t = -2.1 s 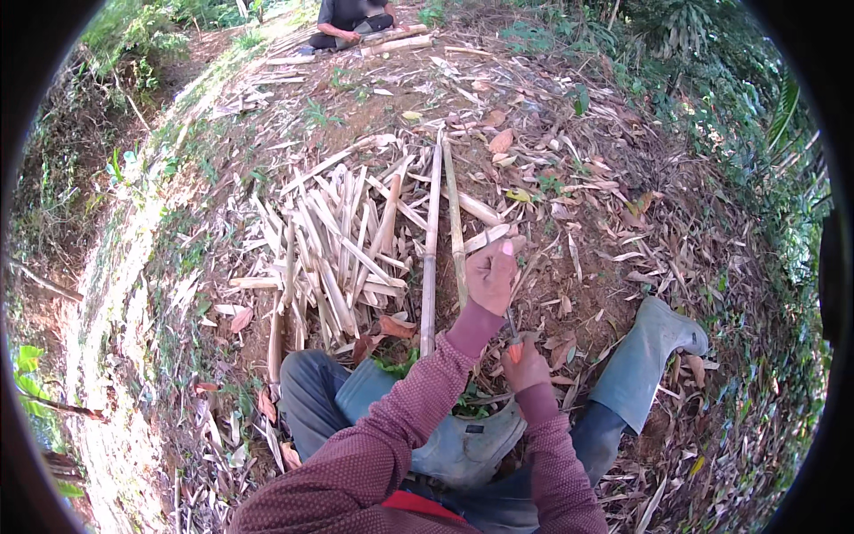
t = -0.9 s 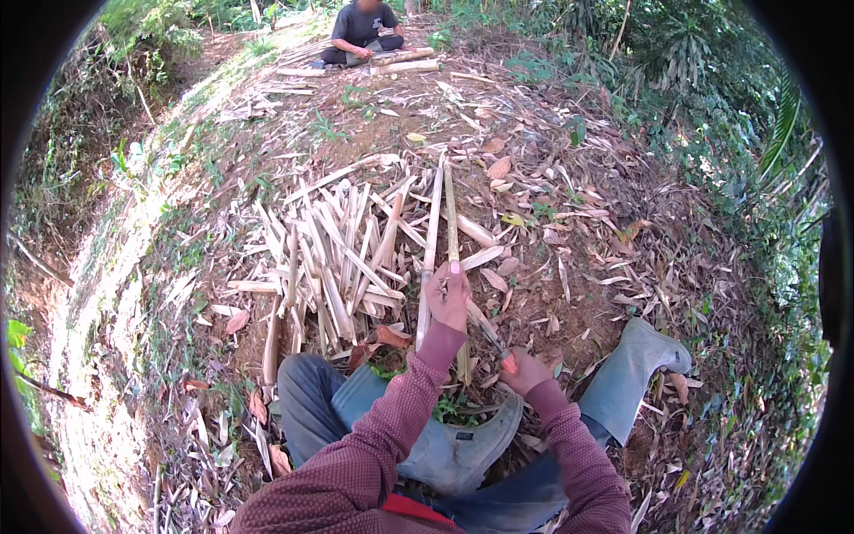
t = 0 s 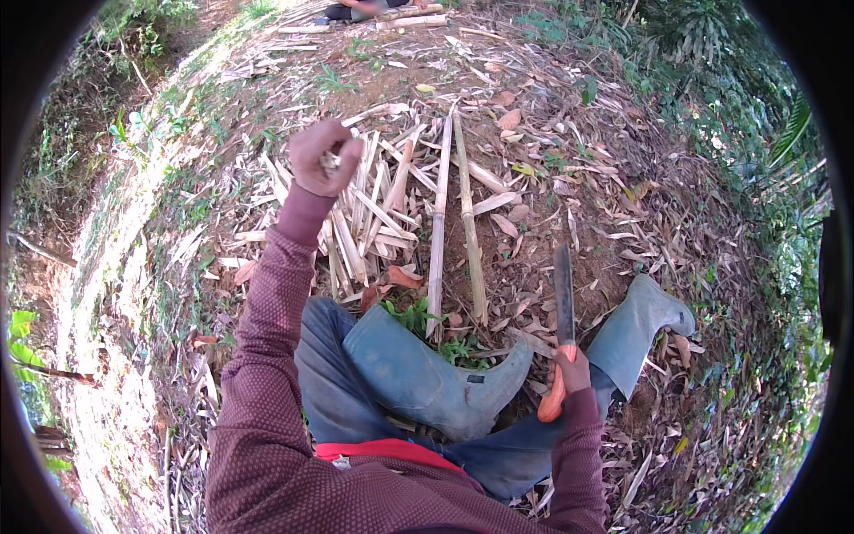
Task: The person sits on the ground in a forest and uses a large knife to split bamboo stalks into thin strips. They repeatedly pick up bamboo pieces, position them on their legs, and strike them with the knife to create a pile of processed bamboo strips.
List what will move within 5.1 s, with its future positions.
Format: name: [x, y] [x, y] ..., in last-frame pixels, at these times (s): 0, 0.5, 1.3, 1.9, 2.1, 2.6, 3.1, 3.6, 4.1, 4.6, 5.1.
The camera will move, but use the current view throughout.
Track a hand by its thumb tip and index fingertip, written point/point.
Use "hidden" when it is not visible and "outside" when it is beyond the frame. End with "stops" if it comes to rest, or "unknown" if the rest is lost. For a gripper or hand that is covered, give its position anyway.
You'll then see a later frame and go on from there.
large knife with orange handle: [564, 327] [597, 361] [597, 361] [596, 363] [591, 349] [797, 315] [531, 279] [732, 256] [527, 329] [526, 335] [567, 327]
thin split bamboo strips: [331, 164] [353, 194] stops
yellowish bamboo stalk: [468, 220] [468, 220] [506, 213] [496, 229] [494, 220] [489, 209] [487, 197] [467, 208] [491, 249] [472, 186] [472, 232]
left hand: [355, 145]/[347, 150] [459, 274]/[456, 269] [442, 306]/[445, 296] [364, 240]/[373, 232] [391, 208]/[394, 205] [378, 168]/[391, 184] [394, 152]/[408, 157] [401, 166]/[412, 172] [494, 205]/[490, 209] [481, 145]/[474, 143] [473, 182]/[473, 176]
right hand: [554, 354]/[558, 353] [577, 393]/[579, 383] [572, 390]/[576, 379] [570, 391]/[576, 378] [560, 393]/[570, 378] [724, 304]/[762, 270] [506, 315]/[519, 310] [641, 274]/[663, 255] [505, 361]/[513, 357] [521, 364]/[532, 355] [531, 303]/[551, 279]

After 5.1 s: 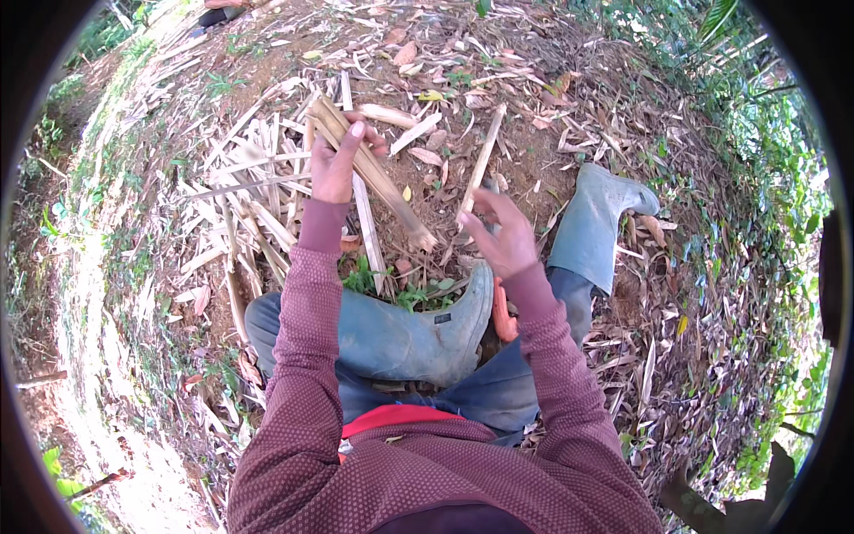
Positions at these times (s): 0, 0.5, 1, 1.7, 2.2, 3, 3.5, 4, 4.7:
large knife with orange handle: [500, 300] [500, 300] [500, 300] [500, 300] [500, 300] [500, 300] [500, 300] [500, 300] [494, 243]
yellowish bamboo stalk: [374, 174] [415, 183] [426, 222] [414, 230] [409, 239] [395, 243] [409, 220] [359, 258] [353, 174]
split bamboo slat: hidden hidden hidden hidden hidden [420, 178] [420, 174] [451, 238] [421, 112]
left hand: [359, 124]/[360, 118] [399, 140]/[408, 132] [437, 209]/[426, 182] [430, 236]/[412, 208] [419, 244]/[406, 214] [412, 228]/[402, 226] [429, 203]/[417, 209] [352, 230]/[348, 244] [346, 139]/[343, 143]
right hand: [465, 223]/[479, 192] [414, 202]/[414, 188] [452, 190]/[451, 171] [429, 208]/[430, 195] [420, 212]/[425, 206] [434, 163]/[419, 182] [445, 154]/[422, 185] [517, 186]/[484, 195] [478, 268]/[497, 253]

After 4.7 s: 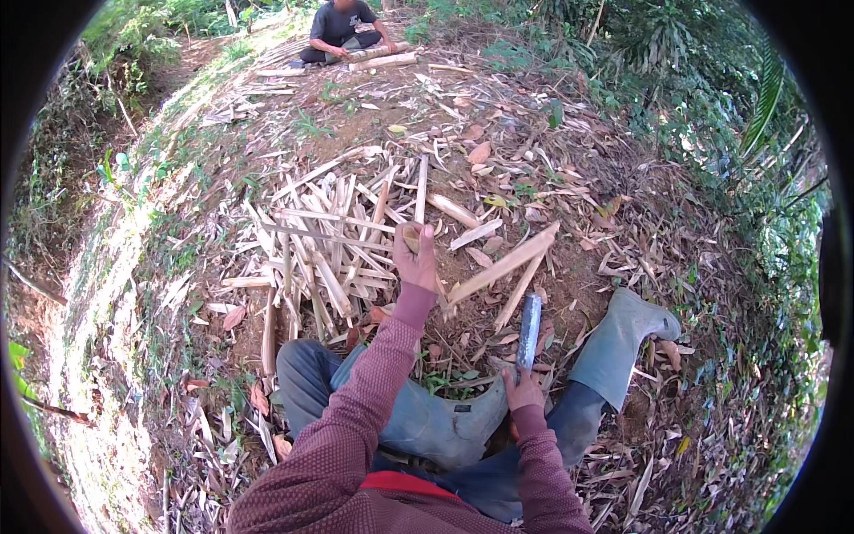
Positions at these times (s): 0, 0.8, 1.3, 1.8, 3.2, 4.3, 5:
large knife with orange handle: [527, 350] [527, 358] [562, 347] [481, 302] [475, 298] [499, 316] [465, 261]
yellowish bamboo stalk: [424, 260] [438, 252] [430, 231] [441, 232] [406, 245] [418, 232] [436, 237]
left hand: [427, 227]/[422, 230] [425, 227]/[418, 212] [422, 211]/[418, 193] [435, 208]/[428, 192] [387, 223]/[370, 211] [397, 206]/[392, 204] [423, 213]/[422, 211]
right hand: [506, 369]/[525, 359] [517, 385]/[538, 365] [538, 376]/[551, 369] [480, 327]/[495, 318] [479, 334]/[482, 334] [498, 338]/[507, 340] [454, 296]/[470, 290]

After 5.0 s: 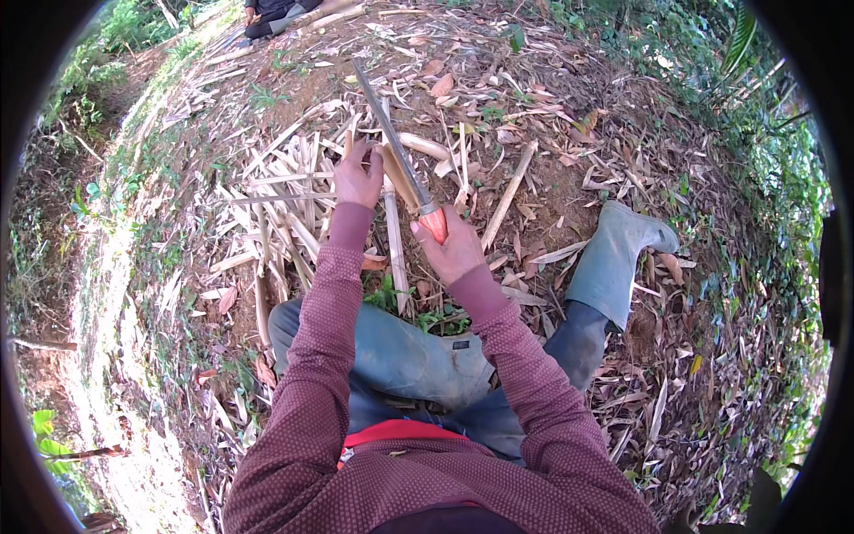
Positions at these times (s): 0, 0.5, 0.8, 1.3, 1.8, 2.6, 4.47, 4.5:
large knife with orange handle: [416, 187] [406, 176] [402, 186] [437, 223] [438, 241] [500, 256] [559, 286] [558, 285]
yellowish bamboo stalk: [395, 174] [396, 186] [392, 188] [407, 197] [396, 192] [402, 192] hidden hidden
short pale bamboo section: [510, 195] [510, 195] [510, 195] [510, 195] [510, 195] [510, 195] [506, 183] [504, 178]
left hand: [376, 152]/[376, 151] [381, 151]/[378, 151] [375, 159]/[369, 167] [393, 156]/[388, 160] [377, 164]/[372, 171] [402, 173]/[391, 159] [490, 221]/[479, 224] [488, 218]/[479, 222]
right hand: [419, 228]/[437, 219] [419, 226]/[437, 214] [415, 233]/[436, 219] [439, 248]/[450, 245] [442, 268]/[457, 258] [495, 320]/[494, 305] [532, 328]/[532, 315] [532, 327]/[532, 314]

